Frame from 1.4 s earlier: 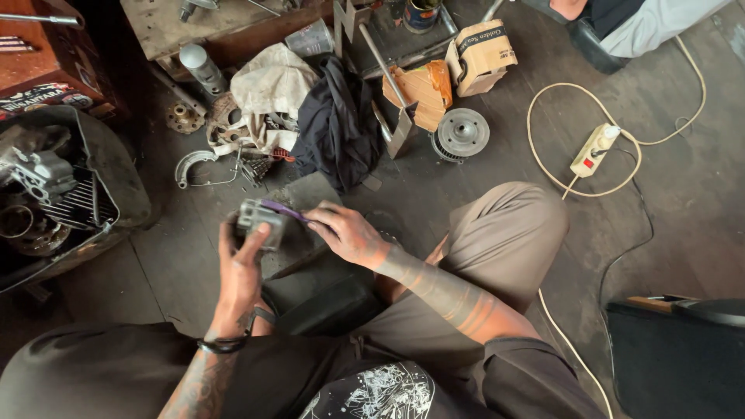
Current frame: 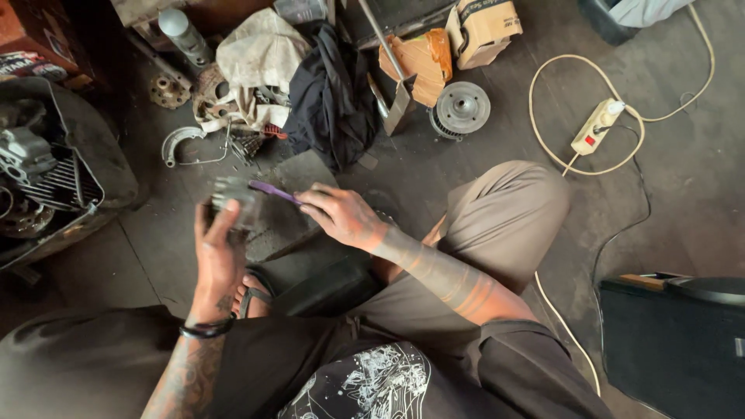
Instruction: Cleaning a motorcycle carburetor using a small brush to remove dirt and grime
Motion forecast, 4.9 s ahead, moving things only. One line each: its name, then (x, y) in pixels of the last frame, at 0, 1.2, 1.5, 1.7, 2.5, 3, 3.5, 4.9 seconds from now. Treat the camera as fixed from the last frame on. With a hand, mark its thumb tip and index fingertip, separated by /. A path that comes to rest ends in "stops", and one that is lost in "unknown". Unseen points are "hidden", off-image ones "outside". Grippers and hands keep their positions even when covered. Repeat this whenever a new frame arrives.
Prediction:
gray metal carburetor: (237, 205) (256, 203) (241, 200) (239, 199) (242, 187) (242, 185) (245, 184) (254, 189)
purple toothbrush: (293, 199) (295, 195) (295, 195) (293, 194) (295, 186) (292, 183) (291, 181) (287, 180)
left hand: (240, 197)/(226, 185) (261, 198)/(245, 181) (244, 187)/(209, 184) (244, 190)/(229, 179) (244, 180)/(226, 171) (244, 179)/(235, 173) (245, 175)/(235, 170) (262, 179)/(249, 171)
right hand: (301, 206)/(297, 203) (302, 202)/(296, 200) (301, 203)/(296, 199) (300, 203)/(294, 198) (303, 198)/(295, 192) (304, 195)/(296, 189) (302, 193)/(294, 185) (298, 191)/(290, 185)

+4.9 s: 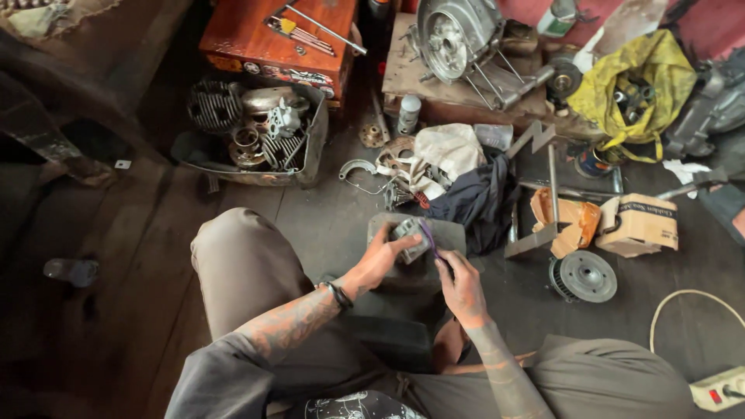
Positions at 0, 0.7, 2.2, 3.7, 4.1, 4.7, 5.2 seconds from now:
gray metal carburetor: (409, 239) (405, 229) (408, 232) (443, 206) (433, 222) (410, 215) (415, 219)
purple toothbrush: (434, 248) (437, 251) (434, 247) (530, 286) (560, 218) (501, 195) (514, 199)
left hand: (424, 236)/(409, 225) (417, 225)/(402, 219) (427, 228)/(411, 220) (444, 189)/(453, 184) (426, 213)/(440, 207) (397, 194)/(422, 203) (404, 200)/(428, 207)
right hand: (437, 260)/(433, 253) (438, 259)/(434, 252) (433, 255)/(433, 248) (531, 300)/(528, 289) (549, 226)/(546, 215) (485, 200)/(476, 195) (495, 205)/(485, 199)

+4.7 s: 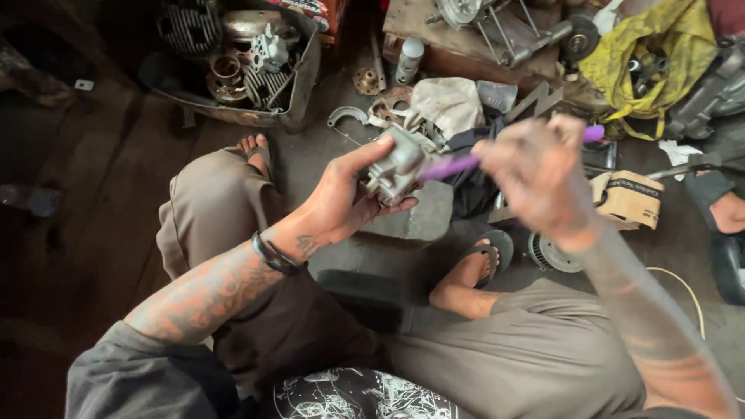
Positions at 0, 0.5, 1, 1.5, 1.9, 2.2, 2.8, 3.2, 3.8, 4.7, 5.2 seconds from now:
gray metal carburetor: (396, 168) (401, 173) (406, 174) (395, 174) (398, 176) (400, 177) (397, 180) (403, 181) (402, 183) (401, 191) (393, 190)
purple toothbrush: (501, 155) (514, 160) (538, 145) (499, 159) (509, 151) (488, 176) (503, 159) (486, 181) (516, 157) (502, 144) (483, 155)
left hand: (383, 142)/(411, 156) (390, 150)/(417, 161) (394, 138)/(415, 161) (392, 140)/(409, 162) (393, 142)/(410, 165) (391, 140)/(411, 165) (392, 144)/(408, 167) (393, 146)/(408, 171) (397, 150)/(412, 168) (400, 161)/(407, 176) (394, 160)/(403, 178)
right hand: (481, 159)/(473, 152) (491, 166)/(482, 158) (507, 150)/(506, 144) (471, 162)/(470, 158) (477, 169)/(468, 158) (466, 184)/(460, 178) (473, 175)/(464, 168) (464, 190)/(453, 184) (509, 159)/(499, 154) (494, 151)/(487, 141) (469, 166)/(465, 156)

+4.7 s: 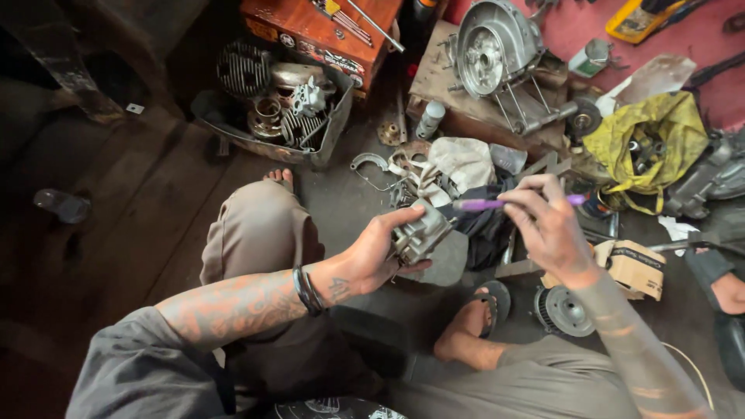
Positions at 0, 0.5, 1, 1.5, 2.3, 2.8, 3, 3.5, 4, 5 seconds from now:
purple toothbrush: (514, 203) (497, 210) (498, 223) (527, 208) (487, 230) (510, 212) (501, 213) (484, 227) (510, 211) (497, 226)
left hand: (423, 206)/(426, 220) (418, 204)/(422, 222) (419, 202)/(420, 222) (421, 205)/(420, 225) (414, 213)/(415, 231) (415, 205)/(416, 222) (415, 205)/(415, 221) (418, 211)/(412, 227) (418, 211)/(412, 224) (414, 221)/(425, 230)
right hand: (507, 208)/(501, 198) (483, 218)/(480, 209) (479, 231)/(477, 221) (506, 208)/(504, 202) (471, 233)/(468, 227) (491, 216)/(492, 211) (482, 219)/(482, 212) (467, 236)/(463, 226) (494, 214)/(492, 206) (487, 236)/(480, 221)

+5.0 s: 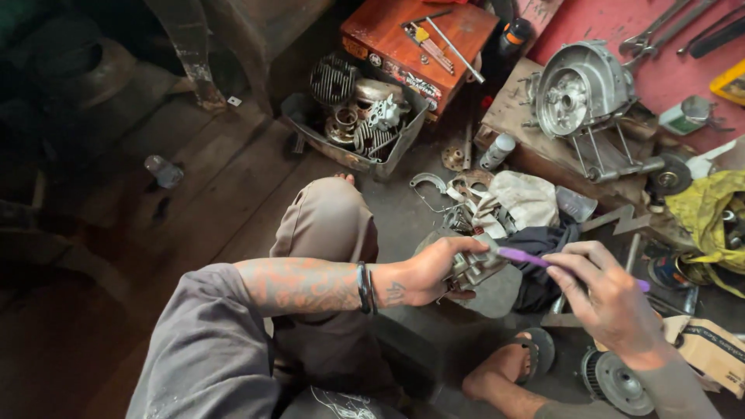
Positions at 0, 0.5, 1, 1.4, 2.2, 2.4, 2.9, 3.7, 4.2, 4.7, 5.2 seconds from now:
gray metal carburetor: (475, 263) (476, 263) (473, 263) (477, 260) (477, 259) (476, 259) (479, 258) (472, 268) (462, 274) (492, 268) (495, 259)
purple toothbrush: (567, 269) (563, 267) (563, 269) (570, 265) (561, 266) (553, 269) (562, 275) (613, 298) (621, 339) (659, 361) (649, 351)
left hand: (478, 247)/(488, 258) (478, 246)/(486, 258) (478, 246)/(487, 259) (478, 244)/(488, 256) (477, 242)/(484, 251) (488, 243)/(475, 251) (487, 243)/(477, 249) (464, 265)/(471, 260) (452, 297)/(465, 262) (480, 286)/(499, 253) (475, 267)/(503, 239)
right hand: (554, 276)/(549, 259) (549, 275)/(544, 259) (550, 277)/(544, 264) (555, 269)/(551, 260) (556, 267)/(554, 262) (548, 269)/(543, 264) (556, 278)/(553, 272) (616, 301)/(613, 297) (627, 345)/(625, 342) (663, 370)/(668, 366) (648, 356)/(654, 356)

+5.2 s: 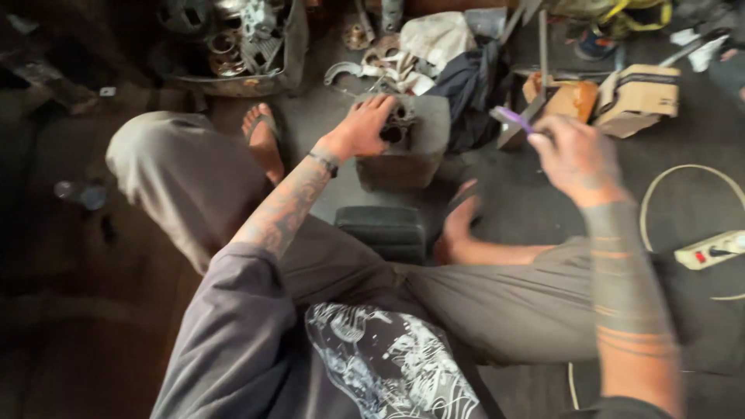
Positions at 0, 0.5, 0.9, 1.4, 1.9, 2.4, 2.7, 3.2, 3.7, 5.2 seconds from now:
gray metal carburetor: (396, 123) (387, 141) (394, 162) (382, 139) (384, 136) (381, 133) (380, 132) (380, 133) (379, 136) (383, 140)
purple toothbrush: (537, 133) (487, 110) (475, 123) (457, 125) (433, 120) (439, 125) (442, 126) (436, 121) (439, 107) (424, 106)
left hand: (382, 140)/(394, 100) (378, 168)/(384, 116) (384, 176)/(394, 145) (385, 167)/(370, 107) (384, 163)/(376, 113) (378, 156)/(375, 109) (377, 151)/(373, 107) (377, 152)/(368, 104) (379, 154)/(368, 111) (370, 164)/(360, 131)
right hand: (537, 138)/(542, 135) (487, 113)/(487, 110) (460, 122)/(463, 116) (446, 129)/(446, 124) (417, 124)/(419, 123) (424, 130)/(422, 129) (430, 130)/(429, 130) (420, 124)/(420, 122) (425, 109)/(424, 109) (404, 113)/(403, 111)

